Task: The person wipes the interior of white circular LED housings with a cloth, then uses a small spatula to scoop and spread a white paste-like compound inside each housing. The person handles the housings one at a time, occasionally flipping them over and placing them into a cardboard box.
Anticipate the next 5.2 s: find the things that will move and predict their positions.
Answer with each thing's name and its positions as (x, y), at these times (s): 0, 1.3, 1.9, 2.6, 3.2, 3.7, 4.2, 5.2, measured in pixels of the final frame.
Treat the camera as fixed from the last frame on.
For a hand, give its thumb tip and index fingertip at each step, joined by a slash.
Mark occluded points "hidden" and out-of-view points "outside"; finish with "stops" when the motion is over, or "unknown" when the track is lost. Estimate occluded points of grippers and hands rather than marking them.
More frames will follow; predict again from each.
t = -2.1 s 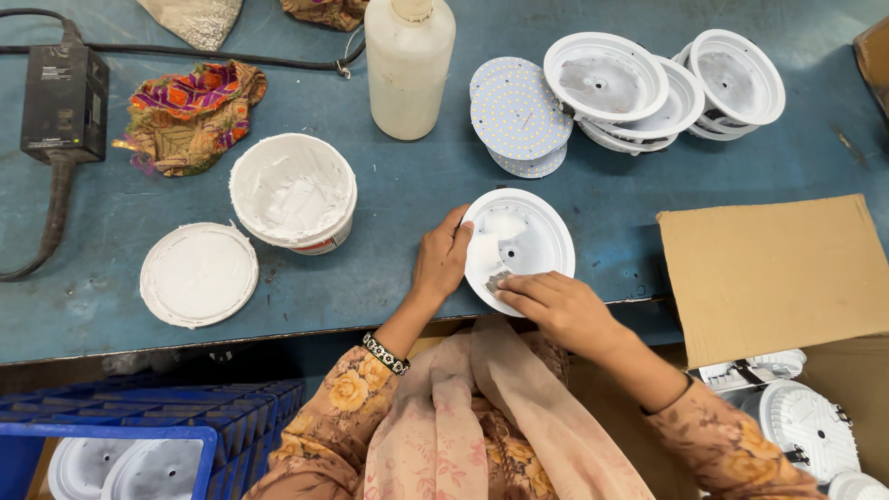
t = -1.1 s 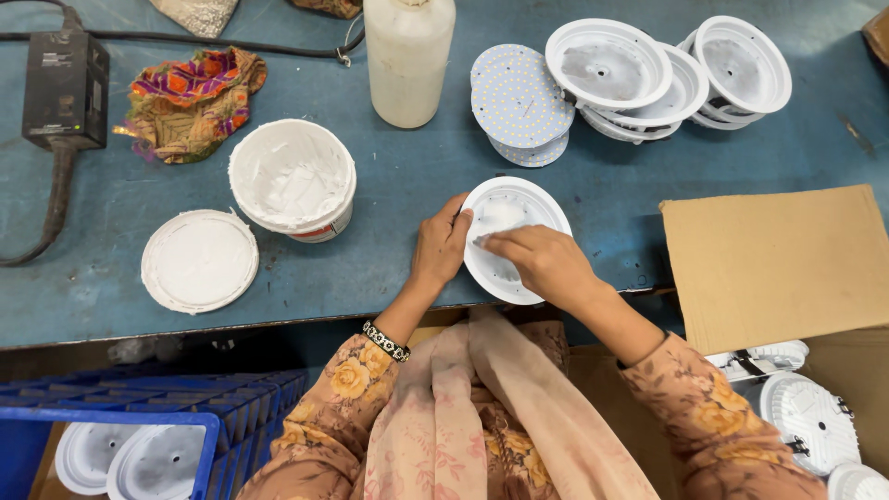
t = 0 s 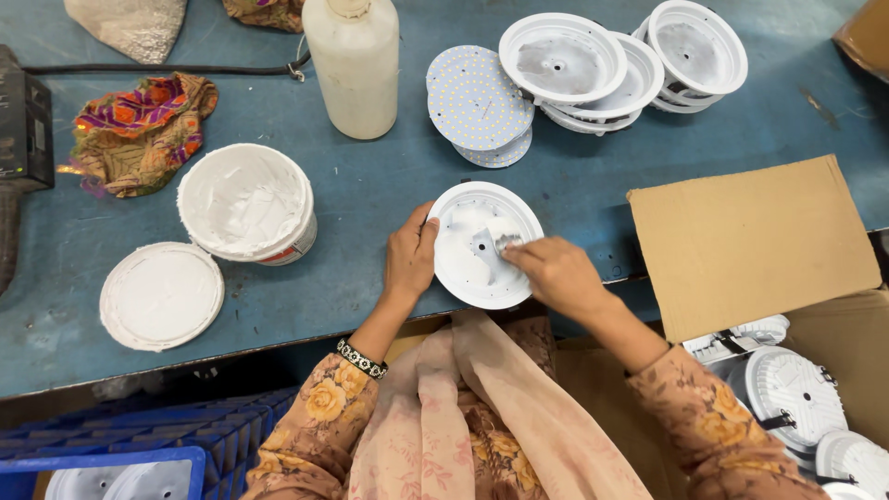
white round LED housing: (485, 244) (485, 244) (486, 245) (484, 244) (485, 245) (487, 245) (486, 243) (493, 224)
small metal spatula: (506, 244) (459, 230) (475, 228) (495, 224) (498, 269) (491, 271) (506, 268) (519, 252)
left hand: (433, 219)/(437, 204) (431, 219)/(435, 203) (432, 217)/(437, 203) (431, 219)/(436, 205) (431, 221)/(435, 208) (433, 223)/(437, 209) (432, 221)/(436, 207) (448, 227)/(435, 241)
right hand: (528, 264)/(504, 253) (494, 242)/(469, 229) (511, 238)/(482, 228) (514, 233)/(504, 221) (522, 280)/(503, 266) (515, 284)/(494, 269) (532, 280)/(509, 263) (538, 264)/(523, 253)

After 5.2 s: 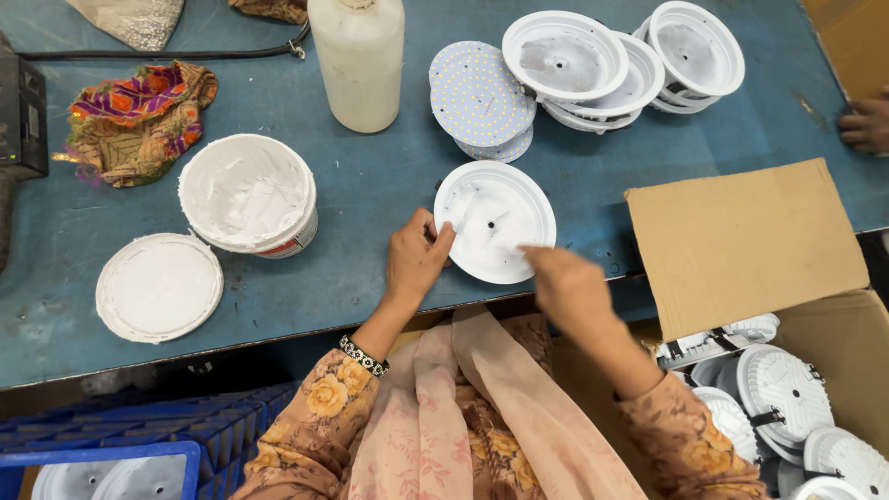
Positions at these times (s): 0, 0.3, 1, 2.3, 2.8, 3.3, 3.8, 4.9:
small metal spatula: (522, 250) (565, 214) (560, 222) (520, 328) (326, 168) (261, 181) (267, 190) (374, 323)
round LED circuit board: (483, 99) (483, 99) (496, 93) (443, 223) (258, 360) (283, 291) (287, 280) (353, 303)
left hand: (450, 224)/(437, 238) (455, 231)/(442, 245) (519, 142)/(492, 59) (401, 226)/(453, 177) (172, 406)/(267, 288) (197, 309)/(278, 247) (200, 297)/(277, 238) (294, 350)/(324, 218)
right hand: (541, 263)/(526, 251) (585, 210)/(578, 207) (577, 220)/(567, 213) (547, 354)/(549, 342) (378, 178)/(351, 158) (248, 181)/(255, 172) (269, 190)/(264, 185) (435, 329)/(398, 321)

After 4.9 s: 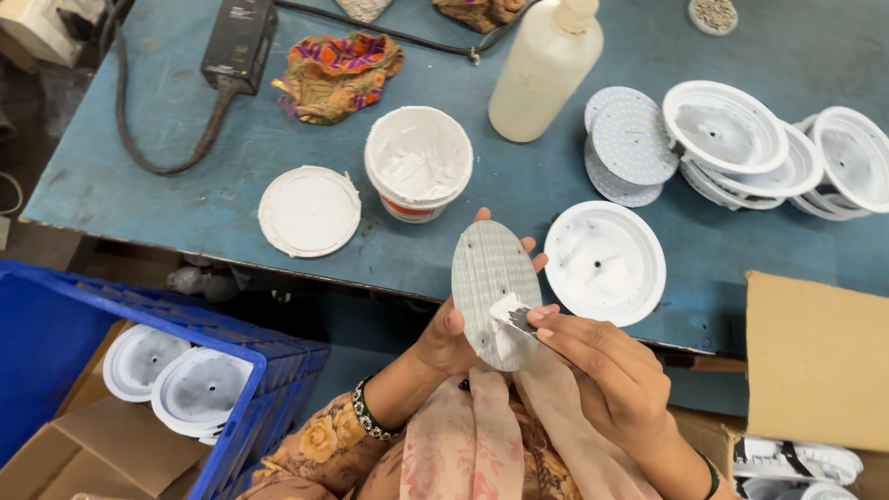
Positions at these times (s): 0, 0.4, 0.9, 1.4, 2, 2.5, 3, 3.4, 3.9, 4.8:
small metal spatula: (520, 318) (549, 320) (569, 358) (580, 322) (580, 338) (617, 299) (612, 266) (600, 275) (607, 311) (622, 272)
round LED circuit board: (496, 294) (527, 306) (537, 296) (554, 298) (546, 285) (566, 302) (595, 326) stops
left hand: (458, 315)/(486, 213) (499, 350)/(515, 220) (520, 324)/(511, 217) (535, 333)/(528, 219) (538, 313)/(509, 214) (544, 317)/(546, 225) (579, 349)/(582, 243) (580, 338)/(575, 242) (570, 317)/(572, 237) (566, 314)/(595, 242)
right hand: (570, 344)/(551, 325) (597, 350)/(582, 325) (613, 380)/(604, 361) (627, 350)/(615, 325) (631, 364)/(618, 341) (659, 322)/(650, 301) (647, 290)/(641, 268) (635, 311)/(626, 287) (643, 333)/(639, 312) (660, 297)/(657, 277)

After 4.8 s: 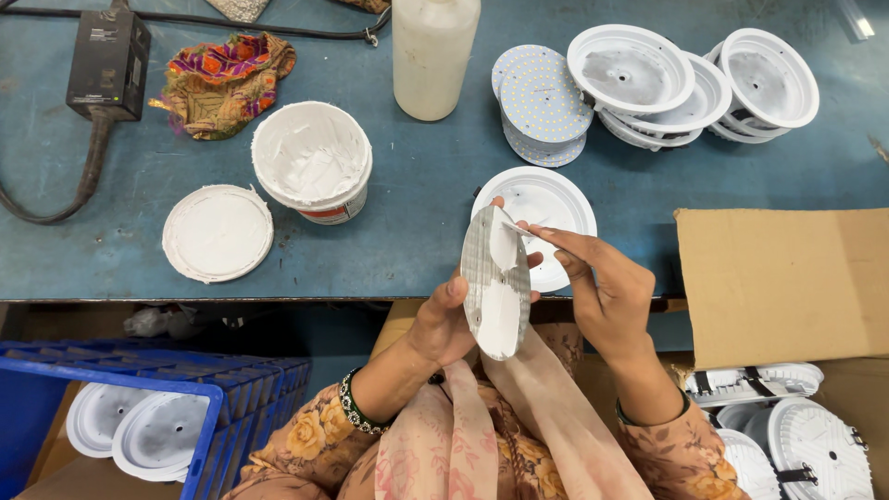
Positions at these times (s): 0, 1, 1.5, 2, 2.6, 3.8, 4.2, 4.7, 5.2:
small metal spatula: (518, 229) (499, 290) (502, 262) (503, 286) (513, 254) (501, 259) (499, 302) (525, 217) (531, 238)
round LED circuit board: (496, 282) (468, 260) (472, 262) (468, 253) (483, 259) (492, 258) (482, 256) (500, 276) (493, 271)
left hand: (455, 283)/(496, 204) (438, 243)/(454, 195) (433, 238)/(473, 195) (442, 239)/(451, 194) (454, 251)/(477, 192) (472, 261)/(473, 189) (451, 248)/(463, 189) (464, 265)/(511, 204) (460, 267)/(498, 198)
right hand: (558, 246)/(549, 227) (536, 307)/(521, 289) (536, 282)/(526, 264) (532, 304)/(522, 284) (547, 268)/(533, 251) (529, 275)/(521, 256) (550, 322)/(532, 301) (556, 234)/(548, 215) (559, 254)/(548, 234)

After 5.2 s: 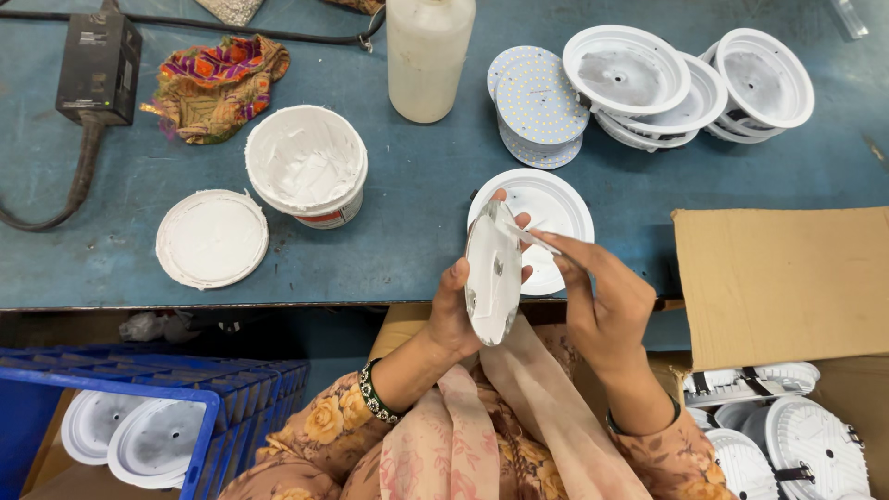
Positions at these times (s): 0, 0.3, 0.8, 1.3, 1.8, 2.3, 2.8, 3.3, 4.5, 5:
white round LED housing: (533, 229) (533, 229) (533, 229) (533, 229) (527, 232) (594, 7) outside outside hidden hidden
small metal spatula: (531, 239) (502, 276) (639, 281) (693, 285) (687, 296) (726, 310) (713, 312) (718, 311) (644, 290) (578, 263)
round LED circuit board: (493, 272) (486, 267) (526, 240) (537, 228) (525, 232) (595, 13) outside outside hidden hidden
white round LED housing: (626, 69) (626, 69) (626, 69) (626, 69) (626, 69) (626, 69) (626, 69) (626, 69) (535, 249) (533, 262)
left hand: (459, 268)/(498, 199) (446, 255)/(489, 195) (535, 270)/(537, 167) (537, 204)/(516, 149) (485, 221)/(460, 238) (529, 45)/(517, 71) outside/(511, 18) (569, 19)/(640, 36) (487, 278)/(503, 279) (511, 225)/(503, 217)
right hand: (559, 255)/(548, 235) (535, 290)/(517, 269) (672, 296)/(663, 272) (723, 299)/(715, 284) (714, 311)/(711, 295) (751, 325)/(750, 312) (738, 323)/(742, 302) (745, 325)/(748, 310) (672, 297)/(662, 288) (601, 265)/(589, 255)

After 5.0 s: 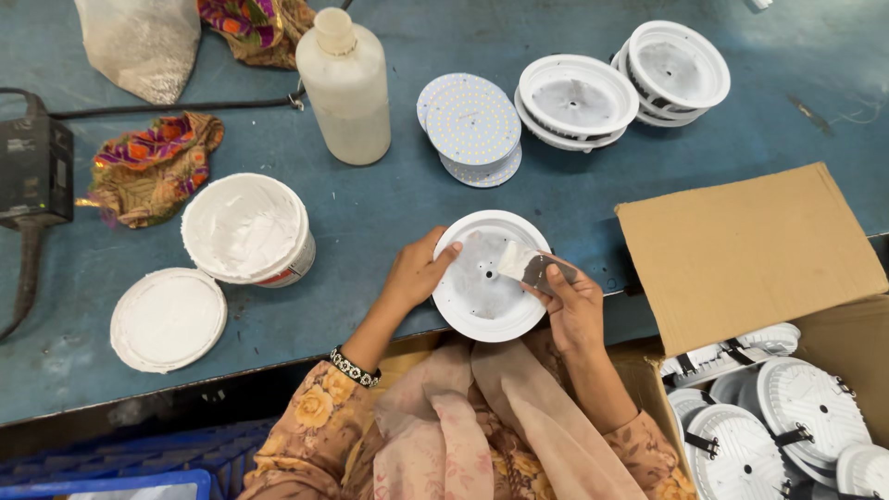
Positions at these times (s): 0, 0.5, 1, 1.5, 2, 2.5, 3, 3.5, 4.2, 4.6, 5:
small metal spatula: (532, 268) (461, 247) (469, 256) (467, 242) (463, 257) (465, 244) (470, 243) (477, 237) (457, 252) (449, 275) (473, 303)
left hand: (460, 244)/(454, 236) (442, 235)/(450, 227) (441, 235)/(450, 228) stops
right hand: (553, 266)/(541, 257) (490, 266)/(465, 246) (493, 297)/(472, 273) (493, 264)/(470, 246) (485, 299)/(458, 276) (497, 259)/(468, 244) (512, 260)/(482, 240) (493, 253)/(483, 231) (474, 274)/(453, 252) (467, 305)/(445, 282) (501, 321)/(475, 300)

